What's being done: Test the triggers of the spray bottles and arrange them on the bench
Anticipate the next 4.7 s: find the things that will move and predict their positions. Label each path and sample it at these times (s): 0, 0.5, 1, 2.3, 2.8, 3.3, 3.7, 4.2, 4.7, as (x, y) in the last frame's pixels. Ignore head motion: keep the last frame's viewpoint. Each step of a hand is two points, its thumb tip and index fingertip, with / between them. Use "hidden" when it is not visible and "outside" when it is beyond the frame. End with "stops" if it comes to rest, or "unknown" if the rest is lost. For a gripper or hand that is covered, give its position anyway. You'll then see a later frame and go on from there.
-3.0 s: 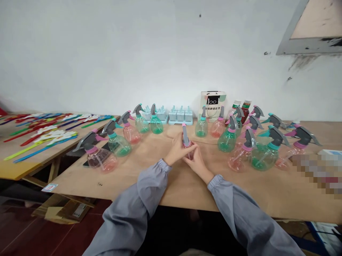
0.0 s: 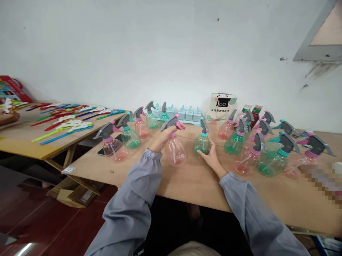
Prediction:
pink spray bottle: (175, 146) (155, 139) (156, 137) (158, 126) stops
green spray bottle with teal collar: (202, 142) (202, 141) (202, 142) (189, 150) (177, 156) (183, 159) (184, 157) (185, 159) (183, 157)
pink spray bottle: (248, 159) (248, 159) (248, 159) (248, 159) (242, 154) (210, 144) stops
left hand: (178, 128)/(179, 128) (162, 124)/(161, 124) (162, 141)/(152, 132) (195, 137)/(191, 131) (179, 141)/(182, 136) (183, 142)/(186, 138) stops
right hand: (198, 150)/(208, 140) (197, 150)/(208, 140) (197, 151)/(207, 141) (194, 161)/(197, 148) (235, 153)/(245, 149) (205, 144)/(210, 140) stops

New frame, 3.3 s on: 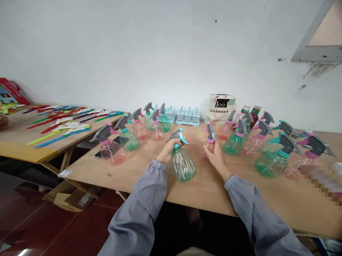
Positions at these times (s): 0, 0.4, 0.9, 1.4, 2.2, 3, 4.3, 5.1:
green spray bottle with teal collar: (182, 161) (183, 159) (184, 161) (181, 159) (171, 155) (145, 139) stops
pink spray bottle: (209, 146) (210, 146) (209, 147) (209, 146) (210, 147) (210, 147) (189, 163) (189, 165)
green spray bottle with pink collar: (235, 142) (235, 142) (235, 142) (235, 142) (235, 142) (235, 142) (232, 142) (215, 144)
left hand: (182, 143)/(184, 139) (180, 142)/(183, 138) (181, 144)/(185, 139) (180, 141)/(182, 138) (179, 146)/(179, 136) (151, 125)/(147, 126) (187, 141)/(189, 136) (186, 146)/(189, 141)
right hand: (204, 145)/(209, 141) (205, 147)/(210, 141) (205, 147)/(210, 141) (205, 147)/(210, 141) (205, 147)/(210, 141) (205, 148)/(209, 141) (225, 143)/(240, 136) (212, 147)/(222, 139)

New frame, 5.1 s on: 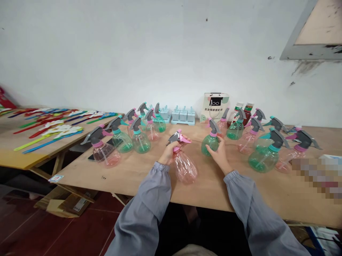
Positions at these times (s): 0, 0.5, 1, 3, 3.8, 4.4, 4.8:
pink spray bottle: (184, 164) (182, 161) (179, 159) (127, 152) stops
green spray bottle with pink collar: (210, 142) (210, 142) (210, 143) (190, 154) (182, 154) (184, 162) (181, 160)
pink spray bottle: (221, 125) (221, 125) (221, 125) (221, 127) (206, 137) (205, 140) (206, 140)
left hand: (180, 145)/(183, 140) (174, 143)/(176, 139) (169, 141)/(173, 137) (200, 142)/(193, 131) (181, 135)/(182, 130) (182, 140)/(186, 132) (182, 138)/(184, 136)
right hand: (207, 145)/(216, 136) (206, 145)/(216, 136) (206, 145)/(215, 136) (215, 128)/(225, 124) (201, 141)/(211, 134) (200, 145)/(210, 137) (200, 145)/(210, 137)

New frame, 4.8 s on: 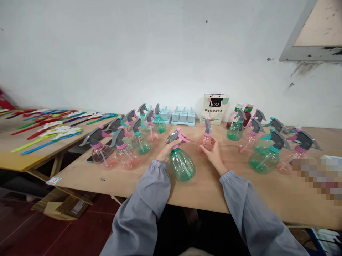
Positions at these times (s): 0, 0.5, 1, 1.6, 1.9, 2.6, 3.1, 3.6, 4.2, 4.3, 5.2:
green spray bottle with pink collar: (181, 161) (181, 161) (181, 160) (177, 145) (176, 145) (174, 120) stops
pink spray bottle: (206, 141) (206, 141) (205, 141) (205, 142) (205, 141) (204, 144) (198, 145) (188, 153) (185, 152) (183, 154) (183, 156)
green spray bottle with teal collar: (265, 157) (265, 157) (265, 157) (265, 157) (265, 157) (265, 157) (265, 157) (265, 157) (222, 145) (219, 143) (216, 145)
left hand: (183, 139)/(184, 137) (181, 137)/(182, 137) (180, 136)/(181, 136) (181, 137)/(177, 133) (181, 152)/(172, 137) (179, 126)/(170, 119) (203, 143)/(196, 126) (192, 142)/(191, 129) (184, 140)/(182, 130) (183, 141)/(184, 131) (178, 142)/(180, 137)
right hand: (200, 146)/(210, 137) (201, 146)/(210, 137) (200, 146)/(210, 137) (200, 146)/(210, 138) (200, 146)/(209, 138) (199, 149)/(209, 140) (193, 155)/(200, 140) unknown

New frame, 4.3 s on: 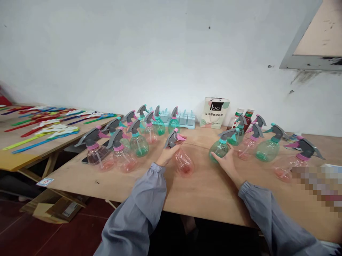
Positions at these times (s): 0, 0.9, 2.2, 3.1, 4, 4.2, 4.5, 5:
pink spray bottle: (183, 159) (184, 161) (164, 150) (172, 133) stops
green spray bottle with teal collar: (220, 149) (216, 150) (217, 148) (215, 150) (213, 151) (209, 153) (197, 162) (191, 166)
left hand: (183, 145)/(184, 134) (178, 145)/(180, 141) (167, 141)/(167, 133) (177, 125)/(166, 121) (177, 137)/(163, 128) (186, 139)/(177, 128) (206, 158)/(201, 139) (198, 152)/(196, 141)
right hand: (212, 153)/(227, 143) (209, 154)/(222, 144) (209, 154)/(222, 144) (208, 155)/(219, 145) (206, 156)/(217, 145) (203, 160)/(210, 147) (196, 171)/(196, 154) (219, 155)/(221, 143)

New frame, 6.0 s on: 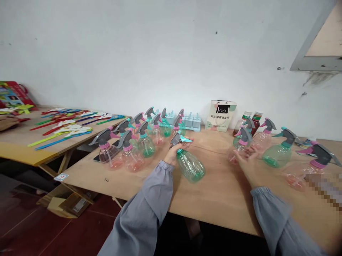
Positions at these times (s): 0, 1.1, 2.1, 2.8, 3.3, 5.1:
green spray bottle with teal collar: (190, 162) (188, 163) (183, 157) (167, 149) (169, 147) (169, 147)
pink spray bottle: hidden (217, 152) (218, 152) (218, 152) (218, 154) (192, 171)
left hand: (185, 147)/(188, 140) (180, 146)/(182, 144) (179, 142)/(182, 141) (172, 135)/(170, 134) unknown

